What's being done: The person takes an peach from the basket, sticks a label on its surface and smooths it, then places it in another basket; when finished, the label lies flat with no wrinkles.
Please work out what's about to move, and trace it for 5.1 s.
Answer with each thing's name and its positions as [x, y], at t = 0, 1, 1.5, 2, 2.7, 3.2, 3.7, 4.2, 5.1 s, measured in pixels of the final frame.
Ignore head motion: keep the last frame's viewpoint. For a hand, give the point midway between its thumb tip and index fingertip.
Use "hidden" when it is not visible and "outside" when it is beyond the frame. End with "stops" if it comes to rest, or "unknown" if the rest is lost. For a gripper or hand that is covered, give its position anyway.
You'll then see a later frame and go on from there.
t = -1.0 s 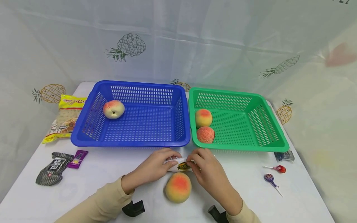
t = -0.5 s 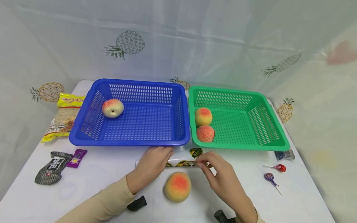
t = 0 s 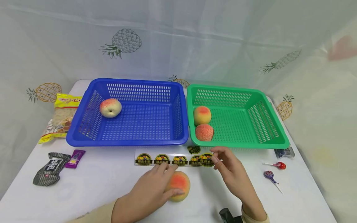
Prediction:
yellow peach with red blush: [177, 186] [179, 167] [178, 169] [176, 167] [178, 171] [175, 161] [174, 160] [174, 161] [218, 126]
black and gold fruit label: [207, 160] [188, 165] [187, 166] [187, 160] [188, 169] [182, 158] [183, 158] [182, 162] [228, 128]
left hand: [181, 180] [181, 158] [184, 163] [181, 161] [182, 166] [177, 157] [175, 158] [175, 161] [225, 128]
right hand: [214, 157] [196, 158] [192, 158] [184, 159] [185, 161] [189, 149] [181, 153] [186, 153] [292, 133]

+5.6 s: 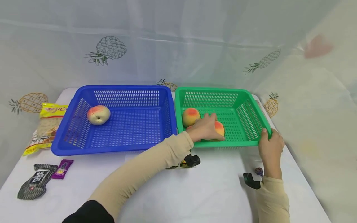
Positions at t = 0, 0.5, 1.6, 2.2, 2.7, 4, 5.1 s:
pale peach with red speckles: [99, 115] [99, 115] [99, 115] [99, 115] [96, 115] [152, 127] [170, 182]
left hand: [223, 130] [220, 132] [87, 136] [75, 139] stops
right hand: [273, 129] [273, 130] [262, 112] [117, 94] [95, 106] [149, 129] [171, 187]

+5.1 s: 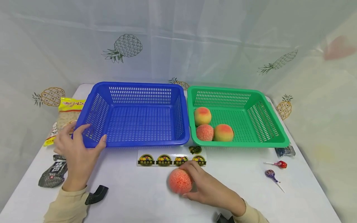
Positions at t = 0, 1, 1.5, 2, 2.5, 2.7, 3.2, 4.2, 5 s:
pale peach with red speckles: [181, 181] [180, 180] [180, 180] [180, 180] [180, 180] [180, 180] [180, 180] [184, 182] [184, 174]
black and gold fruit label: [195, 149] [195, 149] [195, 154] [193, 157] [193, 154] [200, 149] [205, 151] [207, 153] [202, 153]
sheet of fruit labels: [171, 159] [180, 160] [179, 160] [180, 160] [182, 161] [182, 161] [184, 159] [169, 154] [169, 154]
left hand: [94, 133] [186, 156] [188, 157] [187, 158] [187, 158] [187, 158] [187, 162] [187, 185] [190, 172]
right hand: [182, 185] [204, 157] [203, 160] [193, 162] [197, 159] [200, 155] [212, 155] [214, 156] [211, 157]

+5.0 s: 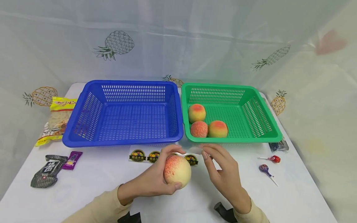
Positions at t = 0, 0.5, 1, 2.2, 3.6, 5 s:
pale peach with red speckles: [177, 172] [180, 172] [178, 172] [170, 169] [175, 166] [177, 159]
black and gold fruit label: [195, 151] [189, 158] [186, 161] [180, 161] [183, 169] [181, 156]
left hand: [182, 170] [183, 167] [183, 173] [174, 176] [180, 166] [176, 152]
right hand: [203, 154] [197, 164] [193, 168] [190, 161] [187, 162] [198, 144]

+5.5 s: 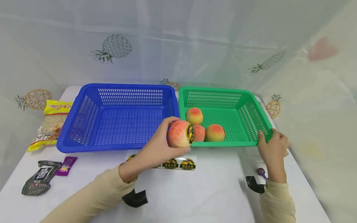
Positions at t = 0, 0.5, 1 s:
pale peach with red speckles: [181, 134] [215, 104] hidden
black and gold fruit label: [191, 134] [223, 105] hidden
left hand: [187, 135] [218, 104] unknown

